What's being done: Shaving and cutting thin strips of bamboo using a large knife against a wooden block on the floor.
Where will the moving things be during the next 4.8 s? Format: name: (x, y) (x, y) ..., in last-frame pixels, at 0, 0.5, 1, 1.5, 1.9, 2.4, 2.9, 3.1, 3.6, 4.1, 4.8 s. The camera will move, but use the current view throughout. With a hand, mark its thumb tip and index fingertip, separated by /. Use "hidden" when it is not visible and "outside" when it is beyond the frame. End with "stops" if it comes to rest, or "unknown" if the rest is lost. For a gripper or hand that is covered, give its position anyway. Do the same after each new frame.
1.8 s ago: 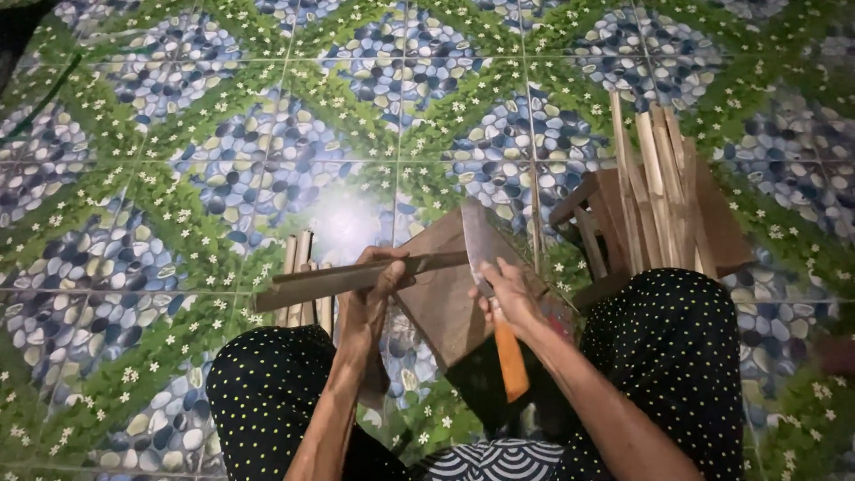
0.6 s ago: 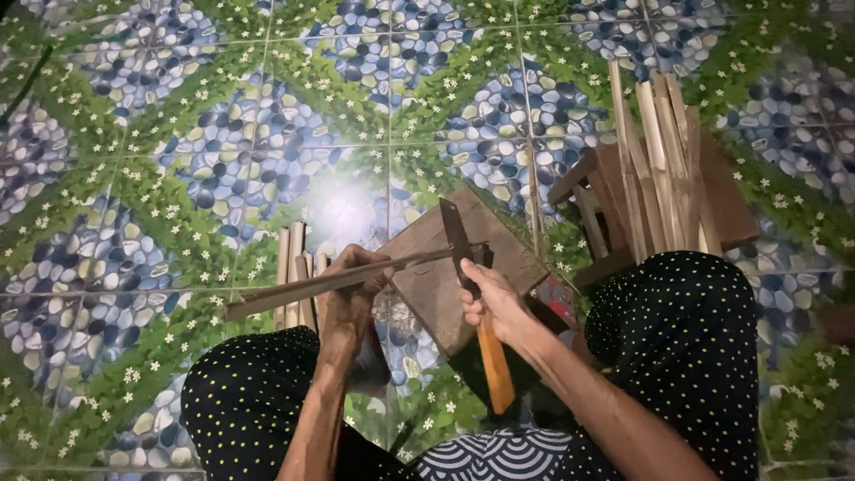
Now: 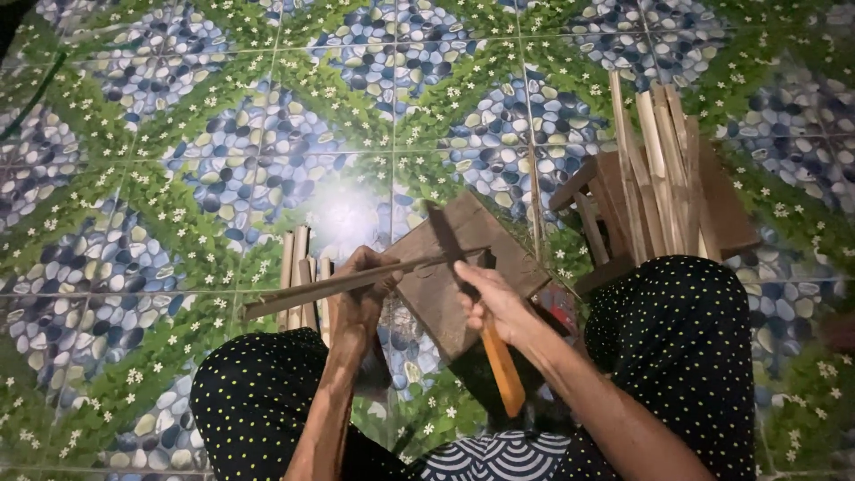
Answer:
large knife with orange handle: (477, 302) (488, 297) (477, 308) (467, 318) (493, 292) (500, 295) (441, 265) (445, 267) (474, 258) (483, 252) (501, 285)
wide split bamboo piece: (367, 278) (366, 281) (354, 277) (362, 278) (356, 260) (356, 245) (357, 240) (359, 238) (357, 242) (350, 235) (352, 243)
left hand: (405, 267)/(399, 262) (410, 269)/(403, 262) (401, 266)/(388, 262) (404, 265)/(393, 263) (372, 229)/(359, 241) (365, 229)/(369, 227) (372, 223)/(371, 219) (371, 220)/(370, 215) (363, 229)/(361, 223) (362, 236)/(351, 223) (360, 228)/(351, 241)
right hand: (457, 266)/(461, 281) (471, 262)/(472, 275) (463, 270)/(462, 287) (449, 277)/(449, 299) (482, 264)/(484, 266) (487, 271)/(491, 265) (447, 288)/(435, 253) (456, 283)/(440, 251) (483, 272)/(469, 245) (477, 251)/(480, 235) (493, 258)/(493, 262)

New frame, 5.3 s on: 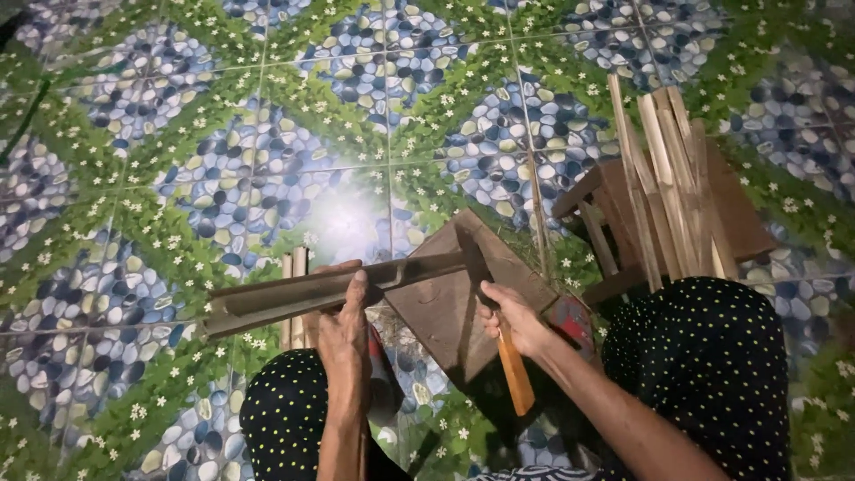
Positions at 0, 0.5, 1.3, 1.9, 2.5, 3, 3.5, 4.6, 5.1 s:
large knife with orange handle: (494, 313) (498, 307) (473, 320) (485, 324) (479, 331) (488, 317) (487, 319) (466, 323) (472, 319)
wide split bamboo piece: (342, 287) (352, 287) (361, 296) (366, 305) (369, 306) (362, 303) (354, 304) (351, 293) (352, 290)
left hand: (325, 311)/(355, 276) (330, 307)/(330, 277) (397, 276)/(382, 276) (408, 294)/(402, 286) (406, 297)/(396, 292) (404, 292)/(392, 283) (393, 299)/(384, 287) (382, 283)/(360, 279) (369, 275)/(356, 281)
right hand: (478, 286)/(487, 295) (480, 282)/(482, 292) (456, 287)/(459, 296) (467, 286)/(470, 298) (459, 295)/(460, 309) (474, 288)/(473, 298) (470, 288)/(471, 301) (451, 291)/(451, 309) (461, 285)/(459, 301)

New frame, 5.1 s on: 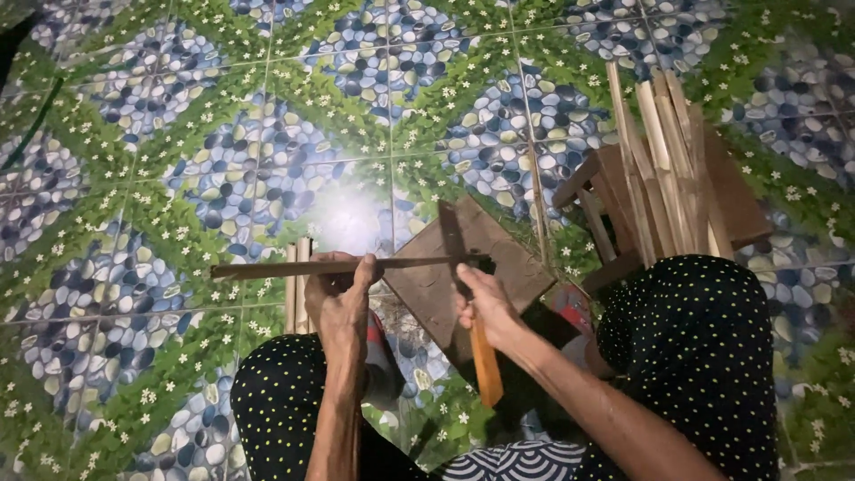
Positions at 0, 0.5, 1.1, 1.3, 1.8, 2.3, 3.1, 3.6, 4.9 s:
large knife with orange handle: (469, 299) (476, 299) (494, 285) (477, 290) (457, 314) (496, 301) (487, 261) (492, 257) (504, 293)
wide split bamboo piece: (350, 266) (350, 264) (357, 267) (369, 269) (378, 271) (368, 259) (376, 241) (384, 223) (332, 268)
left hand: (366, 252)/(354, 257) (364, 258)/(353, 259) (333, 264)/(332, 263) (332, 269)/(335, 268) (349, 270)/(347, 269) (381, 249)/(356, 230) (411, 238)/(386, 215) (398, 225)/(392, 239) (307, 264)/(304, 287)
right hand: (458, 267)/(456, 283) (465, 264)/(465, 277) (488, 256)/(484, 265) (466, 257)/(465, 267) (448, 278)/(446, 287) (481, 273)/(477, 277) (466, 242)/(478, 233) (475, 235)/(479, 230) (495, 270)/(494, 270)

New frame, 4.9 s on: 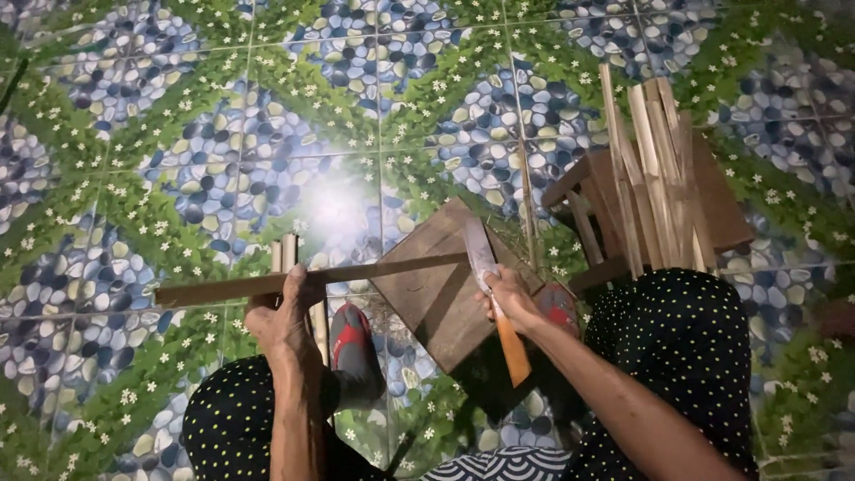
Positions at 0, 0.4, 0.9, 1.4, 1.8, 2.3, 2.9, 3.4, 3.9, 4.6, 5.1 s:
large knife with orange handle: (494, 297) (493, 292) (478, 305) (454, 316) (450, 321) (456, 313) (460, 308) (478, 306) (470, 311) (448, 317) (451, 314)
left hand: (295, 274)/(291, 296) (298, 273)/(267, 299) (303, 281)/(284, 300) (307, 284)/(293, 294) (321, 254)/(305, 277) (318, 275)/(307, 283) (334, 271)/(316, 274) (346, 278)/(322, 272) (350, 281)/(322, 275) (354, 282)/(325, 279) (361, 283)/(332, 280)
right hand: (486, 274)/(484, 274) (480, 270)/(483, 270) (468, 275)/(465, 284) (434, 286)/(434, 291) (434, 285)/(435, 293) (440, 281)/(440, 289) (445, 279)/(445, 284) (462, 275)/(463, 285) (453, 279)/(455, 290) (434, 284)/(434, 299) (437, 281)/(437, 294)

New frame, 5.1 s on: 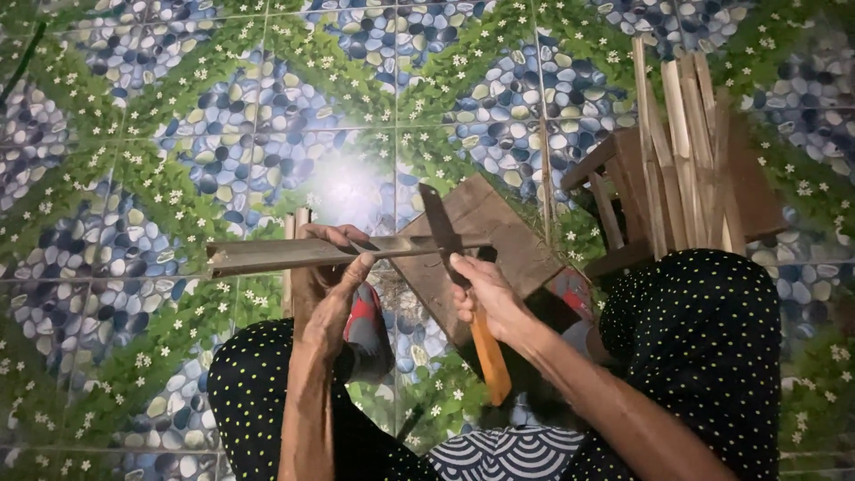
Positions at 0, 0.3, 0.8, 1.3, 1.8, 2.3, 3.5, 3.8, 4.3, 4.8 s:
large knife with orange handle: (465, 291) (460, 293) (467, 293) (503, 286) (463, 291) (459, 291) (471, 244) (463, 245) (465, 242) (481, 256)
left hand: (377, 249)/(347, 245) (377, 248)/(348, 244) (376, 248)/(347, 245) (368, 244)/(339, 240) (369, 242)/(342, 242) (370, 239)/(355, 243) (383, 253)/(366, 248) (397, 262)/(376, 256) (408, 264)/(387, 249) (390, 252)/(368, 242)
right hand: (452, 257)/(451, 270) (445, 259)/(444, 276) (449, 258)/(446, 275) (495, 257)/(491, 272) (451, 257)/(452, 273) (444, 257)/(440, 275) (448, 243)/(455, 245) (438, 252)/(449, 253) (440, 249)/(449, 259) (459, 240)/(462, 250)

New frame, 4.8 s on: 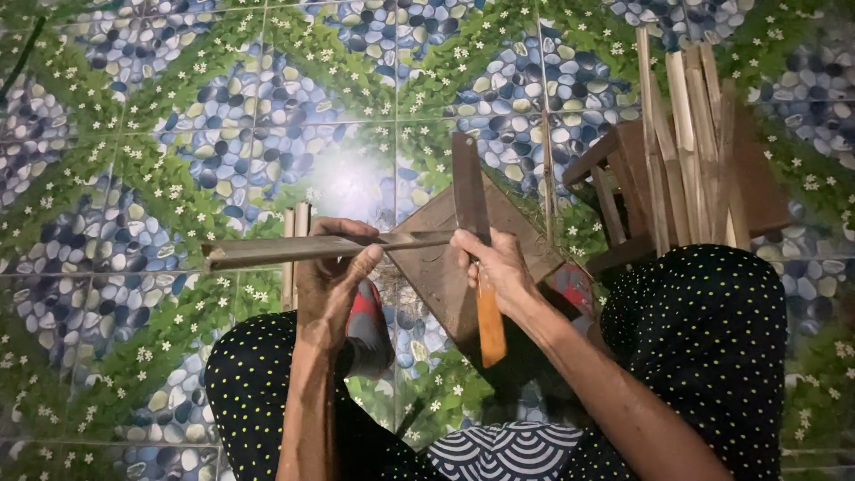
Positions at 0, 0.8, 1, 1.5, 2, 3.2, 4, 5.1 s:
large knife with orange handle: (478, 250) (457, 250) (459, 237) (454, 237) (454, 235) (465, 287) (478, 280) (507, 273)
wide split bamboo piece: (339, 246) (332, 245) (332, 248) (338, 254) (340, 253) (343, 236) stops
left hand: (384, 246)/(362, 235) (370, 237)/(354, 237) (387, 244)/(366, 242) (405, 254)/(388, 237) (419, 253)/(401, 232) (355, 230)/(336, 225) (365, 229)/(343, 227) (343, 241)/(332, 222)
right hand: (457, 234)/(459, 244) (434, 243)/(440, 249) (437, 243)/(446, 246) (442, 244)/(448, 244) (446, 247)/(456, 247) (451, 251)/(448, 268) (465, 245)/(461, 262) (494, 239)/(492, 253)

